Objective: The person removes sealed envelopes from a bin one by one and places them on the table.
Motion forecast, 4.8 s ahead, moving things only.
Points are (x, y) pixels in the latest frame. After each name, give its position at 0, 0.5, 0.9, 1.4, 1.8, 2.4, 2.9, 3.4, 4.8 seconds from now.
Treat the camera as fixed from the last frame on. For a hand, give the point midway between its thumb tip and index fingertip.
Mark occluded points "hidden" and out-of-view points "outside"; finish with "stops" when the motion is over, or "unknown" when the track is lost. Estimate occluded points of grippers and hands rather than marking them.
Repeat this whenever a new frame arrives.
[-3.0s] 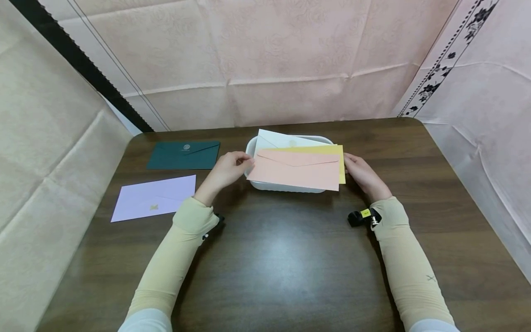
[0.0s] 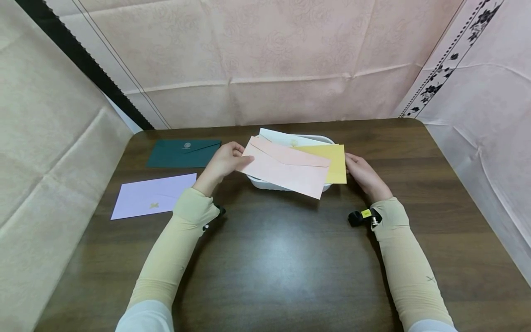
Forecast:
pink envelope: (284, 167) (283, 166) (279, 169) (264, 175) (247, 178) (230, 182) (217, 189) (219, 186) (230, 166)
left hand: (247, 156) (245, 156) (242, 156) (229, 155) (213, 157) (196, 159) (186, 163) (195, 156) (231, 132)

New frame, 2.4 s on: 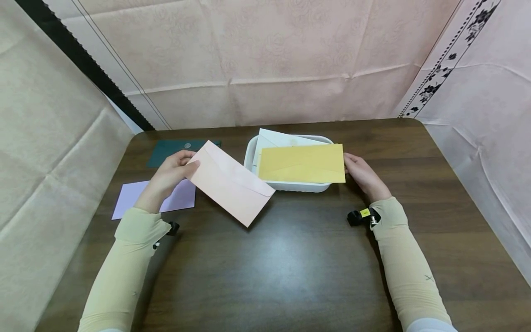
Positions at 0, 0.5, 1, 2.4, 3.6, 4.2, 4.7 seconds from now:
pink envelope: (230, 183) (216, 190) (219, 187) (232, 165) stops
left hand: (196, 159) (187, 163) (195, 157) (231, 132) (234, 135) (239, 135) (239, 137)

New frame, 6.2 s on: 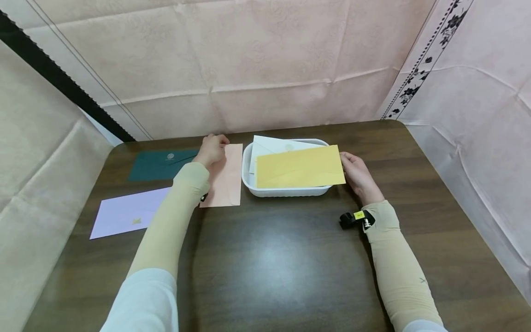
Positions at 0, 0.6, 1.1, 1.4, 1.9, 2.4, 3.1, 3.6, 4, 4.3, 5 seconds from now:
left hand: (224, 145) (224, 142) (252, 125) (276, 133) (291, 150) (294, 155) stops

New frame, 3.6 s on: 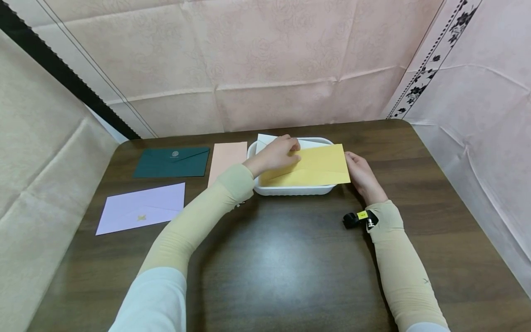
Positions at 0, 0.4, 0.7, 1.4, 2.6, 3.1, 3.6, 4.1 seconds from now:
bright yellow envelope: (304, 166) (305, 166) (305, 166) (306, 163) (306, 150) (291, 133) (272, 138) (242, 157)
left hand: (298, 155) (299, 154) (299, 153) (301, 153) (303, 135) (284, 119) (265, 125) (235, 143)

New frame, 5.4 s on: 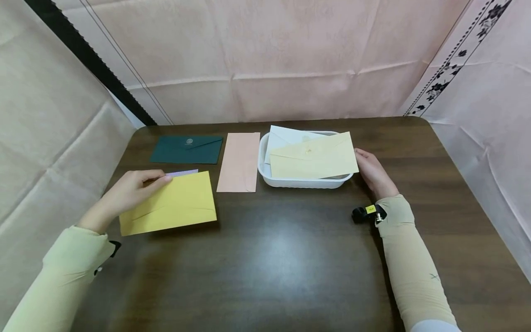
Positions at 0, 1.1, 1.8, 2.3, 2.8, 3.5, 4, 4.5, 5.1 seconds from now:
bright yellow envelope: (168, 204) (143, 243) (150, 242) (148, 237) (147, 239) (145, 240) stops
left hand: (166, 184) (148, 223) (158, 223) (157, 220) (156, 218) (155, 218) (154, 218) (156, 211) (180, 191)

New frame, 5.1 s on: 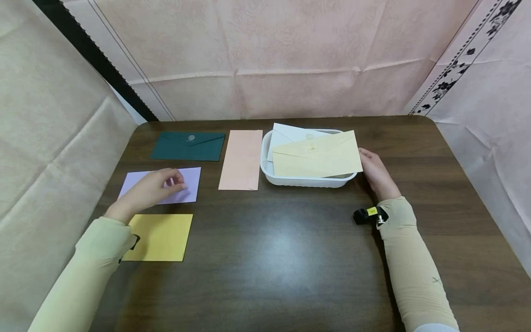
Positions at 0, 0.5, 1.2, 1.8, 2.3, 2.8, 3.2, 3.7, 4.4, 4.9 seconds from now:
left hand: (182, 187) (212, 174) (255, 156) (291, 151) (313, 149) (320, 147) (324, 144) (324, 142) (323, 143) (320, 144)

